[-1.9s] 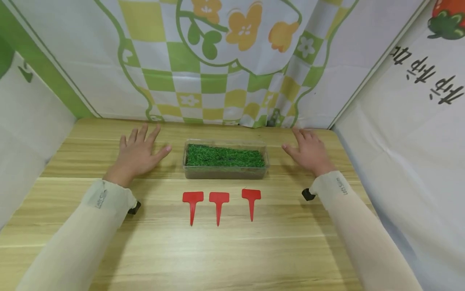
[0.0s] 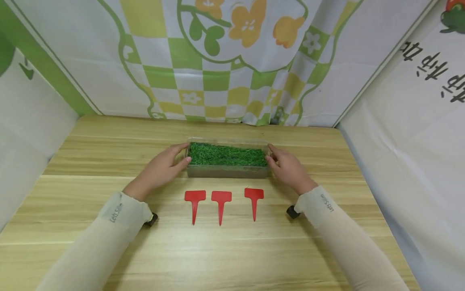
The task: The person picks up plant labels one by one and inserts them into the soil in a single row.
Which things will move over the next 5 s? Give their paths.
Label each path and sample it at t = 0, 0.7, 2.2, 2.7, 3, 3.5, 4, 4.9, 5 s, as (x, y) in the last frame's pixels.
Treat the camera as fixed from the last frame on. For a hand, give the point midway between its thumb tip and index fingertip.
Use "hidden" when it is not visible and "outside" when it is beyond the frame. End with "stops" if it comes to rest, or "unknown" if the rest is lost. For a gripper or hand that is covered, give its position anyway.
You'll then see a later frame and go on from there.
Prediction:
red T-shaped plant label: (195, 200) (195, 200) (195, 200) (195, 200) (195, 200) (195, 200) (195, 204) (194, 211) (194, 211)
left hand: (185, 150) (185, 153) (181, 160) (185, 176) (194, 185) (201, 203) (197, 209) (195, 212) (193, 214)

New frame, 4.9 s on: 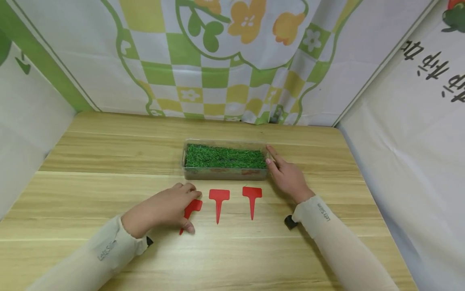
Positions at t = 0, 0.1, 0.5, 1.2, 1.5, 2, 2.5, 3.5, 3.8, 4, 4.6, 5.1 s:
red T-shaped plant label: (191, 209) (191, 209) (193, 205) (194, 188) (195, 168) (204, 148) (204, 147) (206, 153) stops
left hand: (193, 210) (190, 212) (187, 211) (190, 183) (190, 164) (196, 146) (197, 145) (200, 151) (200, 151) (200, 152) (208, 156) (221, 185)

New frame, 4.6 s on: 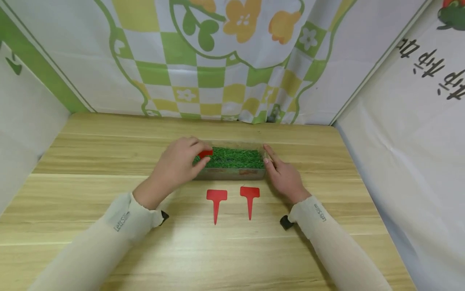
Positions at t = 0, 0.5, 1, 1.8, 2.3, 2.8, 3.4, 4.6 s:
red T-shaped plant label: (217, 199) (217, 199) (217, 199) (220, 200) (221, 201) (222, 198) (221, 200) (232, 163)
left hand: (205, 156) (219, 185) (219, 203) (218, 205) (220, 206) (219, 203) (218, 193) (226, 158)

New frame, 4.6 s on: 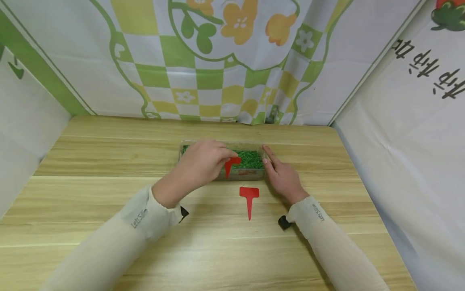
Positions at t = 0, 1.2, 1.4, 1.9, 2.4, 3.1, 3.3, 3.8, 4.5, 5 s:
red T-shaped plant label: (230, 163) (229, 152) stops
left hand: (225, 158) (223, 149) (223, 150) (222, 151) (233, 155) (249, 177) (255, 187) (257, 200) (253, 205) (251, 206)

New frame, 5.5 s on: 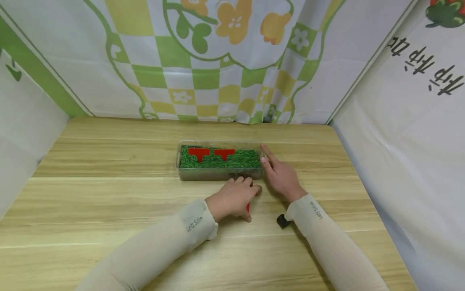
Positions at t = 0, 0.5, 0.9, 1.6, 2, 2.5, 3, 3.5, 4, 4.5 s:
red T-shaped plant label: (249, 202) (252, 196) (251, 196) (247, 168) (252, 152) (252, 147) (252, 150) (251, 152) stops
left hand: (250, 204) (246, 200) (247, 190) (244, 163) (246, 147) (246, 143) (246, 145) (245, 150) (245, 149) (224, 140)

